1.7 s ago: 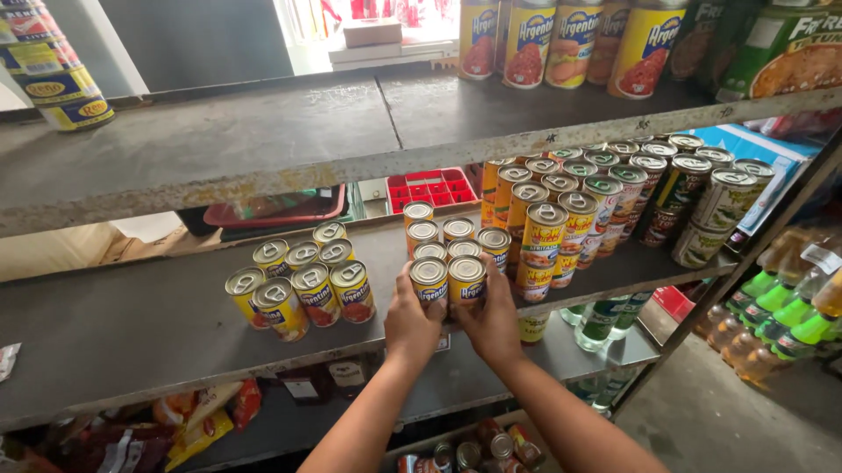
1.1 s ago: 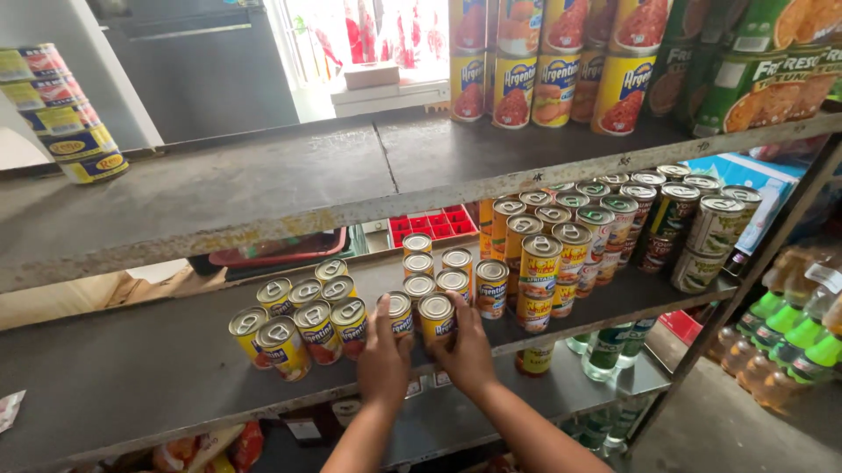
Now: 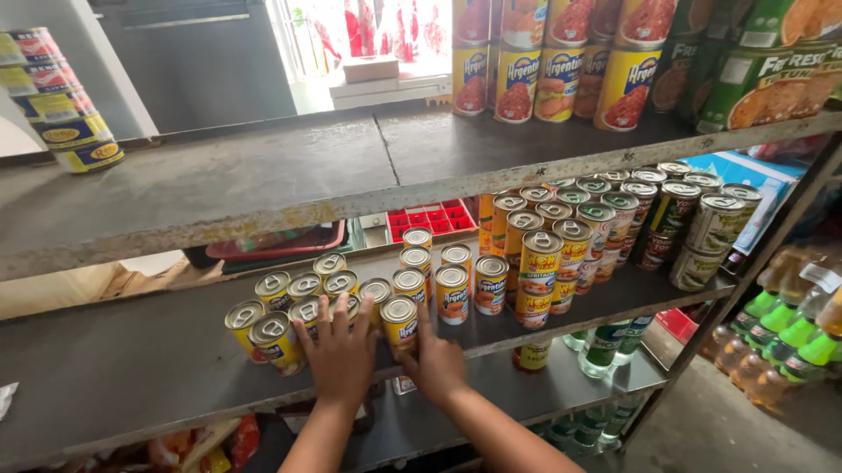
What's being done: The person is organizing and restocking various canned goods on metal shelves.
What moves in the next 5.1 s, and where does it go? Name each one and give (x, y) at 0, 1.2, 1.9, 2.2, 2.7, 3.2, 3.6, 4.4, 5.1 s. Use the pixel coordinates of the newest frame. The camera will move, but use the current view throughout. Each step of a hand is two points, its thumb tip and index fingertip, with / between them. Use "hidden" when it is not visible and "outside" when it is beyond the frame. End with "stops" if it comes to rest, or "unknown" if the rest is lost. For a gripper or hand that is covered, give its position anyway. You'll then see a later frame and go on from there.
small yellow-orange Argentina can: (453, 294) (467, 285) (482, 306) (482, 308) (482, 309) (489, 311) (489, 309) (496, 302) (494, 295)
small yellow-orange Argentina can: (491, 285) (497, 287) (497, 265) (485, 257) (489, 262) (490, 260) (487, 257) stops
left hand: (375, 332)/(367, 298) (471, 306)/(447, 280) (485, 319)/(460, 281) (488, 329)/(459, 282) (479, 329)/(461, 279) (476, 329)/(462, 274) (477, 327)/(463, 275) (489, 274)/(467, 253) (488, 289)/(467, 252)
right hand: (398, 356)/(428, 300) (500, 313)/(497, 293) (504, 266)/(512, 258) (487, 274)/(502, 247) (477, 302)/(489, 272) (475, 296)/(491, 273) (479, 300)/(502, 273) (483, 303)/(509, 272) (479, 306)/(510, 273)

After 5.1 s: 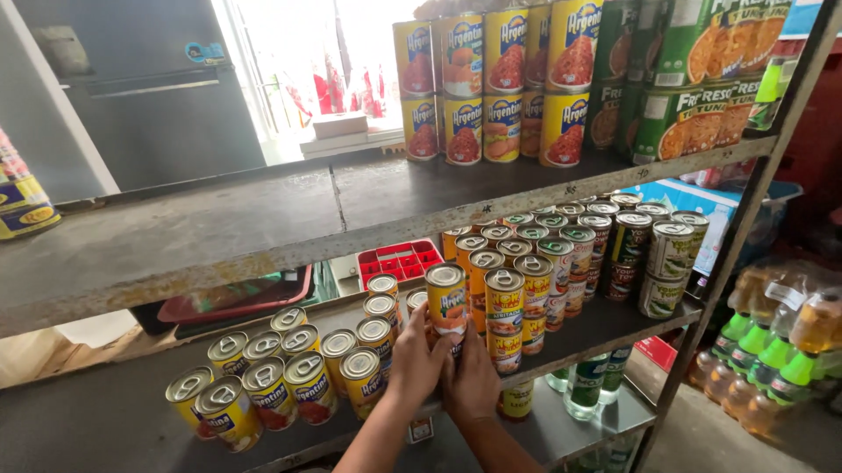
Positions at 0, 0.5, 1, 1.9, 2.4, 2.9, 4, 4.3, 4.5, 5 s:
small yellow-orange Argentina can: (417, 302) (417, 302) (420, 318) (405, 337) (409, 369) (390, 378) (383, 368) stops
left hand: (452, 336)/(429, 298) (438, 342)/(423, 295) (413, 313)/(422, 283) (413, 337)/(397, 296) (424, 375)/(409, 330) (401, 381)/(392, 341) (463, 321)/(427, 279) (462, 329)/(429, 296) stops

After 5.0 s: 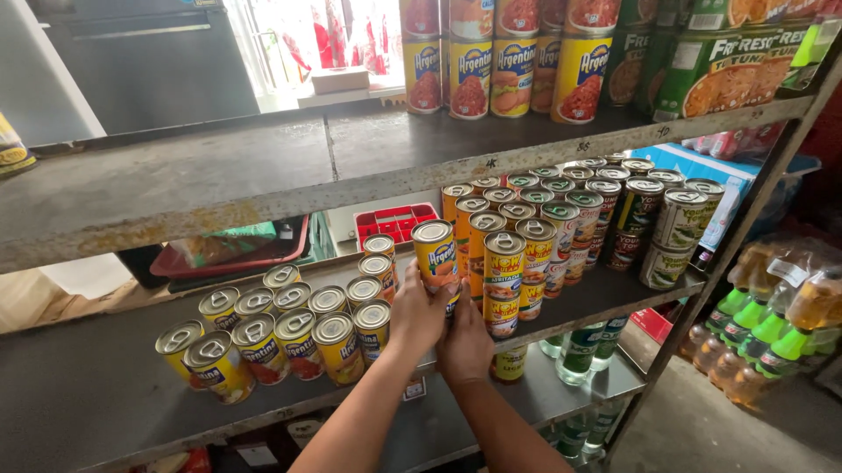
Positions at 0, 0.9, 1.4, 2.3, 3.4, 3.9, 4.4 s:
small yellow-orange Argentina can: (374, 330) (374, 330) (374, 330) (357, 327) (391, 313) (395, 313) (412, 306)
small yellow-orange Argentina can: (449, 301) (433, 282) (412, 266) stops
small yellow-orange Argentina can: (435, 255) (407, 338) (417, 330) (423, 305) (429, 275) (424, 267) (421, 264)
left hand: (454, 288)/(425, 259) (431, 361)/(405, 344) (438, 356)/(400, 327) (392, 366)/(381, 333) (402, 344)/(393, 303) (402, 340)/(371, 304) (396, 344)/(392, 324)
right hand: (440, 316)/(471, 278) (438, 310)/(463, 272) (460, 322)/(453, 293) (419, 324)/(450, 293) (411, 291)/(441, 263) (405, 283)/(435, 257) (428, 323)/(439, 297)

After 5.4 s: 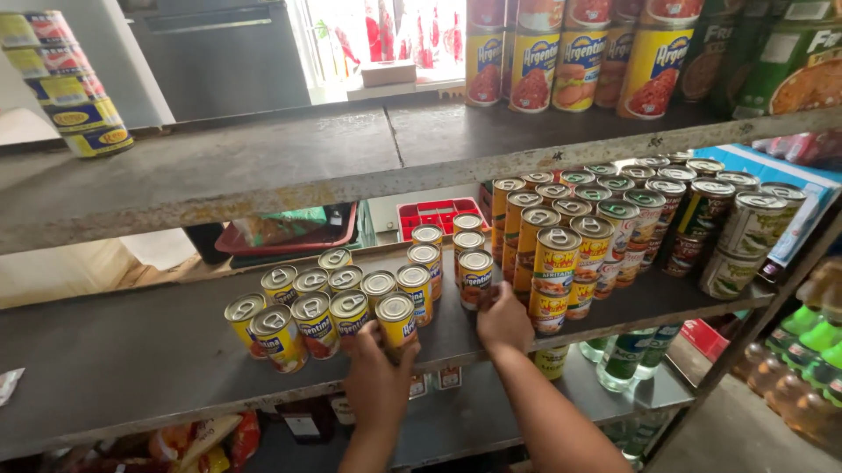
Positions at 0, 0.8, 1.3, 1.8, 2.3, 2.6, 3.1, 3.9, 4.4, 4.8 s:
small yellow Argentina can: (397, 326) (440, 312) (457, 302) (464, 290) (466, 268) (465, 261) stops
small yellow Argentina can: (414, 293) (414, 293) (413, 293) (431, 288) (437, 282) (442, 277) (438, 271) stops
small yellow-orange Argentina can: (475, 279) (496, 269) stops
small yellow-orange Argentina can: (470, 246) (486, 240) stops
left hand: (414, 345)/(373, 325) (454, 335)/(419, 309) (427, 318)/(410, 298) (432, 311)/(417, 292) (441, 306)/(417, 281) (445, 296)/(422, 280) (444, 291)/(420, 280) (456, 324)/(457, 317) (529, 279)/(536, 254) (532, 103)/(526, 35)
right hand: (482, 294)/(495, 292) (489, 302)/(485, 286) (471, 307)/(487, 296) (466, 311)/(472, 318) (464, 313)/(459, 291) (462, 321)/(462, 289) (460, 326)/(462, 299) (457, 324)/(457, 312) (519, 264)/(510, 243) (586, 54)/(585, 27)

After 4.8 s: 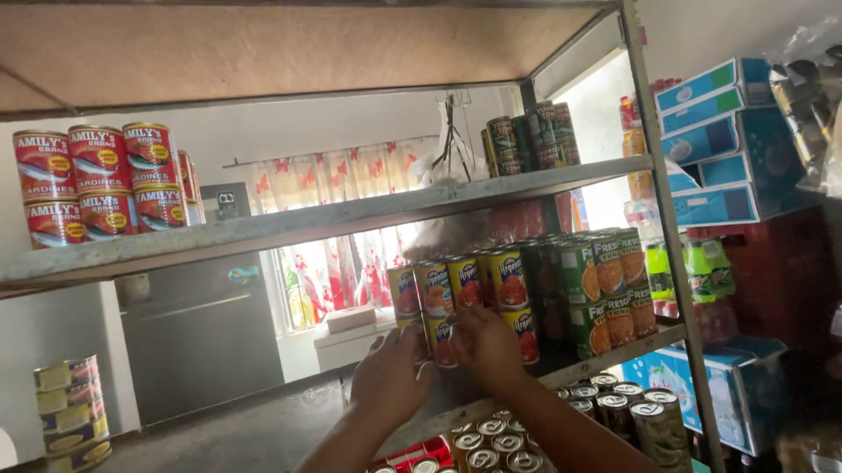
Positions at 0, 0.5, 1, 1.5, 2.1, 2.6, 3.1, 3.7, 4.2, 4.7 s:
Argentina meat loaf can: (435, 289) (433, 287) (438, 286) (437, 290) (464, 322) (472, 471) outside outside hidden hidden
Argentina corned beef can: (443, 342) (443, 337) (447, 342) (446, 353) (433, 385) outside outside outside hidden hidden
left hand: (429, 368)/(418, 329) (441, 319)/(418, 295) (452, 306)/(427, 296) (439, 325)/(425, 314) (439, 376)/(414, 315) outside outside outside (426, 467)/(427, 420) (415, 335)/(389, 294)
right hand: (454, 336)/(448, 322) (442, 343)/(455, 349) (453, 337)/(462, 336) (446, 322)/(471, 283) (441, 357)/(460, 323) outside/(464, 470) outside outside (442, 444)/(442, 411) (433, 320)/(433, 296)

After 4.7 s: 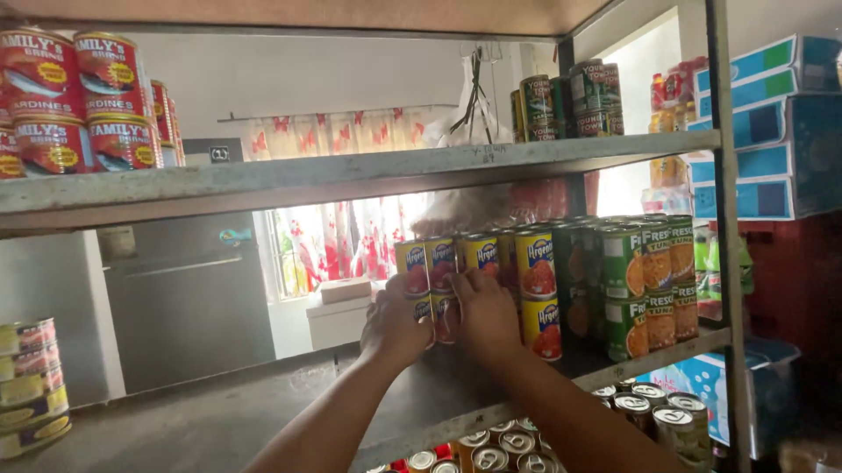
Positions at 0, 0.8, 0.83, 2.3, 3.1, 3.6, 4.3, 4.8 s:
Argentina corned beef can: (413, 268) (413, 259) (414, 258) (503, 372) outside outside outside hidden
Argentina corned beef can: (421, 319) (418, 319) (419, 318) outside outside outside hidden hidden
left hand: (432, 322)/(402, 272) (432, 287)/(392, 271) (431, 287)/(392, 272) (422, 459)/(383, 387) outside outside outside (479, 367)/(461, 323)
right hand: (453, 306)/(455, 278) (452, 305)/(453, 280) (453, 304)/(455, 280) (474, 411)/(498, 344) outside outside outside (511, 330)/(520, 315)

